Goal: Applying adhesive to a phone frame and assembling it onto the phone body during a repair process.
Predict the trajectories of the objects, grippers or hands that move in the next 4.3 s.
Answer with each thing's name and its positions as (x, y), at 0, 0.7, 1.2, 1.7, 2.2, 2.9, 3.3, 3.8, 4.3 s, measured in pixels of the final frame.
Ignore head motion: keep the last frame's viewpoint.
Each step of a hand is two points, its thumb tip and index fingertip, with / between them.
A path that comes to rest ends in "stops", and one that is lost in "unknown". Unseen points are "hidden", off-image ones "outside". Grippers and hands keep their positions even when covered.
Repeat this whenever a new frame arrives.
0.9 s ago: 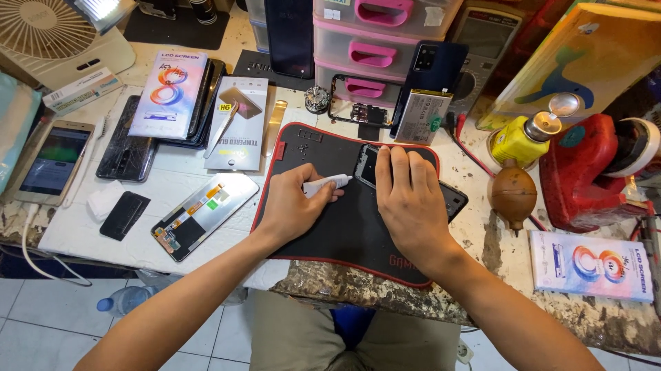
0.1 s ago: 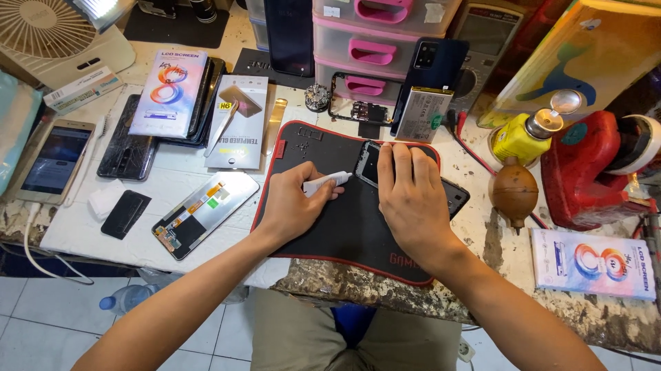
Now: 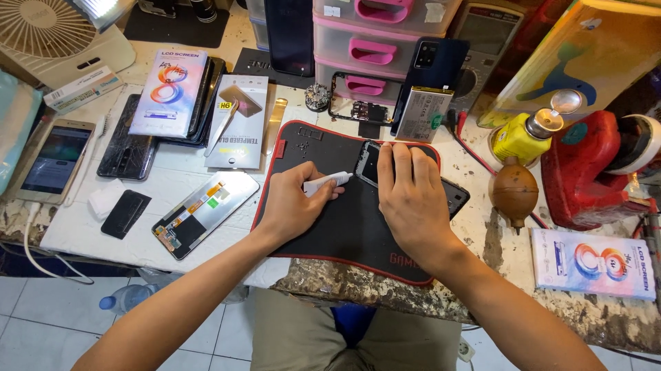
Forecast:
white adhesive tube: (318, 184) (319, 184) (319, 184) (320, 184) (321, 185) (322, 184) (302, 156) (268, 138) (295, 172)
black and silver phone frame: (412, 180) (411, 180) (411, 180) (411, 180) (411, 180) (410, 180) (406, 183) (381, 199) (381, 200)
left hand: (333, 184)/(328, 189) (335, 185)/(328, 190) (335, 186)/(328, 191) (336, 186)/(329, 191) (335, 186)/(328, 191) (339, 187)/(329, 191) (307, 157)/(299, 154) (264, 136)/(250, 124) (294, 172)/(302, 154)
right hand: (398, 186)/(383, 146) (409, 181)/(383, 145) (412, 182)/(382, 145) (413, 182)/(380, 145) (409, 179)/(389, 140) (398, 177)/(380, 145) (382, 203)/(388, 140) (371, 219)/(368, 149) (433, 234)/(426, 153)

